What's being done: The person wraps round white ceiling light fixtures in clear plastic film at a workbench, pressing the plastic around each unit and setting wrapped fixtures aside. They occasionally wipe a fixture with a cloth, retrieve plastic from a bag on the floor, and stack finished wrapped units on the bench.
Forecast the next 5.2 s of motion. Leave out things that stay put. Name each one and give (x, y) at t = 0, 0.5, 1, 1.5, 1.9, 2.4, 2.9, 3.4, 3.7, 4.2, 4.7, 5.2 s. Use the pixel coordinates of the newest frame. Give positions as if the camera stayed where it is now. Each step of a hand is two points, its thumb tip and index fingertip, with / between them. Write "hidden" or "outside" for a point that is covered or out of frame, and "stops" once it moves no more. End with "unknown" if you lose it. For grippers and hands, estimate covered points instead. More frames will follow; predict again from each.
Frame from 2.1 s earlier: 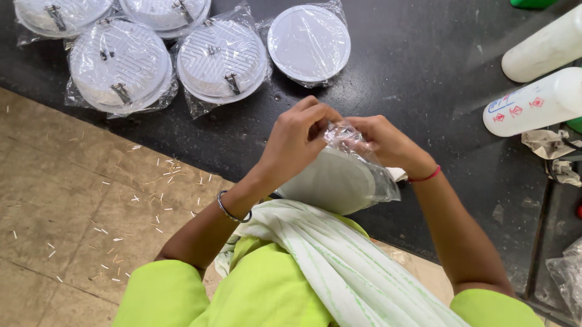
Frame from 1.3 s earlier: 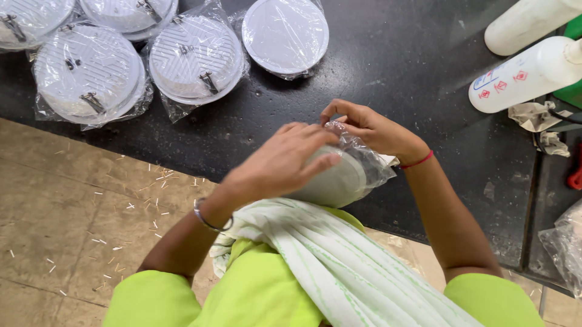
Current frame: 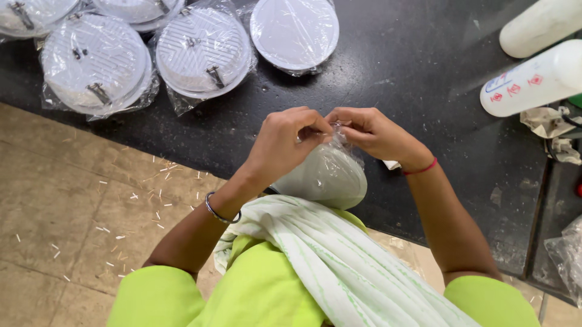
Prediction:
round white light fixture in clear plastic: (321, 175) (314, 173) (317, 174) (297, 20) (293, 22) (292, 29) stops
round white light fixture: hidden hidden hidden outside outside outside outside (388, 89) (375, 95) stops
small white wiping cloth: (392, 164) (392, 164) (392, 164) (392, 164) (392, 164) (392, 164) (392, 164) (392, 164) (393, 155) (369, 162) (433, 125) (413, 111)
left hand: (328, 137)/(329, 129) (319, 134)/(317, 129) (323, 130)/(328, 124) (221, 87)/(220, 74) (216, 113)/(216, 105) (214, 126)/(215, 118) (210, 128)/(212, 121) (273, 136)/(278, 131) (318, 158)/(323, 153) (358, 152)/(370, 155) (335, 87)/(326, 75) (361, 77)/(351, 65)
right hand: (338, 131)/(325, 131) (336, 140)/(332, 136) (331, 154)/(333, 144) (322, 52)/(330, 39) (295, 76)/(297, 69) outside outside (427, 123)/(423, 117) (397, 156)/(413, 144) (370, 179)/(375, 171) (440, 125)/(443, 114) (418, 119)/(418, 109)

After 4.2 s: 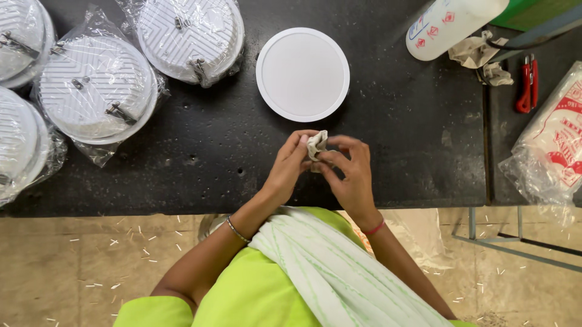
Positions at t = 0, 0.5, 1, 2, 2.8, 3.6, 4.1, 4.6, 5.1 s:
round white light fixture: (302, 74) (302, 74) (305, 78) (303, 85) (302, 85) (302, 86) (300, 87) (301, 81) (303, 80)
small white wiping cloth: (316, 145) (364, 86) (341, 73) (336, 92) (337, 92) (342, 71) (308, 32) (270, 126) (267, 94)
left hand: (304, 138)/(318, 136) (259, 79)/(246, 68) (283, 59)/(270, 49) (291, 76)/(277, 54) (292, 74)/(277, 55) (285, 71)/(275, 55) (284, 71)/(275, 56) (243, 57)/(275, 49) (252, 59)/(271, 51)
right hand: (321, 165)/(322, 156) (372, 87)/(372, 75) (352, 85)/(349, 76) (356, 97)/(345, 90) (354, 103)/(343, 94) (350, 81)/(346, 73) (318, 47)/(312, 35) (301, 134)/(281, 126) (289, 109)/(273, 95)

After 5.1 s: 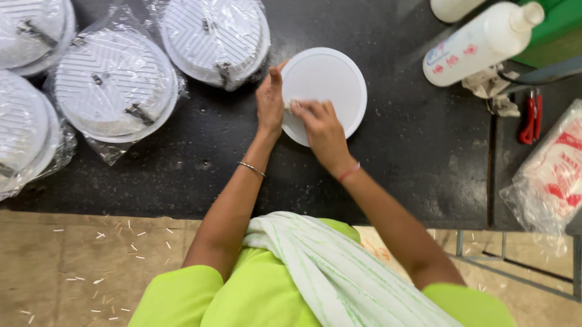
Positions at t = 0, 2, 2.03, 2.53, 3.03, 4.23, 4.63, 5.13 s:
small white wiping cloth: (290, 108) hidden hidden (455, 87) hidden (355, 108) (353, 111) (355, 97)
white bottle with red hazard symbols: (476, 45) (469, 29) (472, 27) (504, 49) hidden (479, 65) stops
left hand: (274, 69)/(291, 62) (280, 70)/(285, 61) (280, 70)/(285, 61) (280, 70)/(286, 61) (284, 71)/(285, 62) (305, 83)/(289, 65) stops
right hand: (305, 122)/(291, 107) (548, 7)/(545, 12) (543, 16)/(540, 15) (485, 67)/(482, 53) unknown

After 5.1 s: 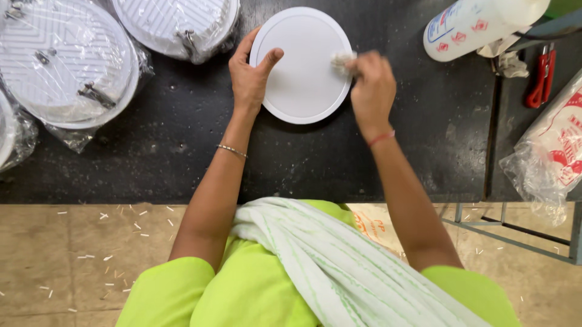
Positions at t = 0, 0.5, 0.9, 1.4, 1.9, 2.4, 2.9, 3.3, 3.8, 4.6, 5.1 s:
small white wiping cloth: (342, 63) (334, 29) (339, 83) (344, 74) (321, 107) (267, 13) (351, 79) (350, 67) (348, 71) (259, 79) (292, 98)
left hand: (283, 50)/(265, 28) (286, 53)/(269, 30) (285, 49)/(270, 28) (286, 49)/(269, 28) (283, 46)/(269, 27) (280, 46)/(266, 26) (283, 46)/(270, 28) (281, 47)/(268, 29) (281, 47)/(268, 28) (225, 34)/(273, 23) (256, 33)/(273, 26)
right hand: (360, 76)/(348, 69) (348, 38)/(334, 32) (356, 84)/(343, 77) (355, 76)/(348, 69) (339, 121)/(328, 108) (294, 32)/(285, 12) (359, 83)/(350, 75) (360, 76)/(350, 70) (358, 82)/(349, 73) (282, 91)/(261, 78) (315, 109)/(297, 96)

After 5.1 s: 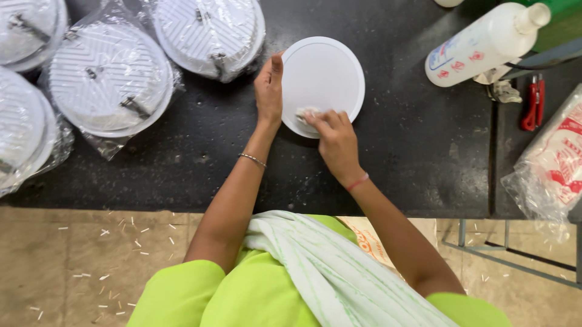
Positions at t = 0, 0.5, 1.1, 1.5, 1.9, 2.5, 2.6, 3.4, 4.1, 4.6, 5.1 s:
round white light fixture: (319, 87) (319, 86) (320, 88) (318, 81) (319, 82) (318, 82) (318, 82) (318, 83) (346, 98) stops
small white wiping cloth: (306, 115) (307, 120) (355, 94) (358, 89) (353, 84) (355, 76) (354, 84) (350, 116) (427, 133) stops
left hand: (277, 57)/(290, 53) (265, 62)/(288, 55) (291, 65)/(287, 57) (292, 66)/(282, 55) (293, 67)/(282, 55) (295, 67)/(283, 56) (294, 67)/(282, 56) (282, 61)/(277, 53) (297, 72)/(290, 63) (237, 103)/(237, 87) (307, 149)/(302, 138)
right hand: (327, 126)/(311, 113) (321, 128)/(307, 114) (366, 103)/(355, 92) (366, 99)/(357, 94) (367, 88)/(357, 81) (366, 90)/(357, 85) (366, 89)/(357, 84) (358, 119)/(349, 110) (463, 136)/(467, 128) (483, 201)/(480, 195) (384, 237)/(399, 232)

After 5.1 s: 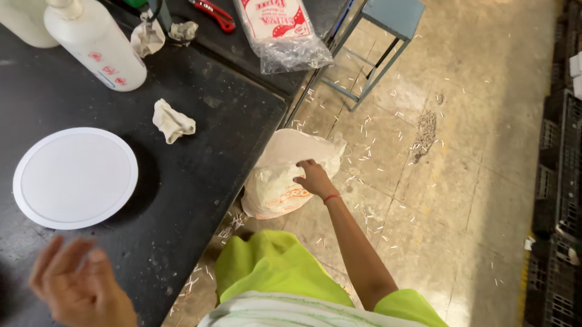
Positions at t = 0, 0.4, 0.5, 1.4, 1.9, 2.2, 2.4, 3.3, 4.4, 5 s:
white sack with orange print: (289, 171) (289, 171) (289, 171) (316, 194) (319, 190) (301, 177) (290, 170) (287, 179) stops
clear plastic wrapping bag: hidden hidden hidden hidden hidden hidden (304, 143) (198, 201) (134, 267) (80, 304)
left hand: (95, 257)/(84, 255) (151, 259)/(148, 250) (198, 243)/(195, 235) (303, 195)/(317, 176) (305, 195)/(316, 167) (280, 178)/(288, 146) (272, 167)/(271, 137) (120, 237)/(135, 233) outside outside
right hand: (295, 179)/(297, 163) (306, 176)/(308, 158) (303, 172)/(305, 151) (319, 210)/(316, 210) (300, 198)/(307, 199) (293, 178)/(305, 178) (328, 141)/(319, 145) (272, 129)/(251, 132) (111, 305)/(75, 234) (163, 256)/(109, 259)

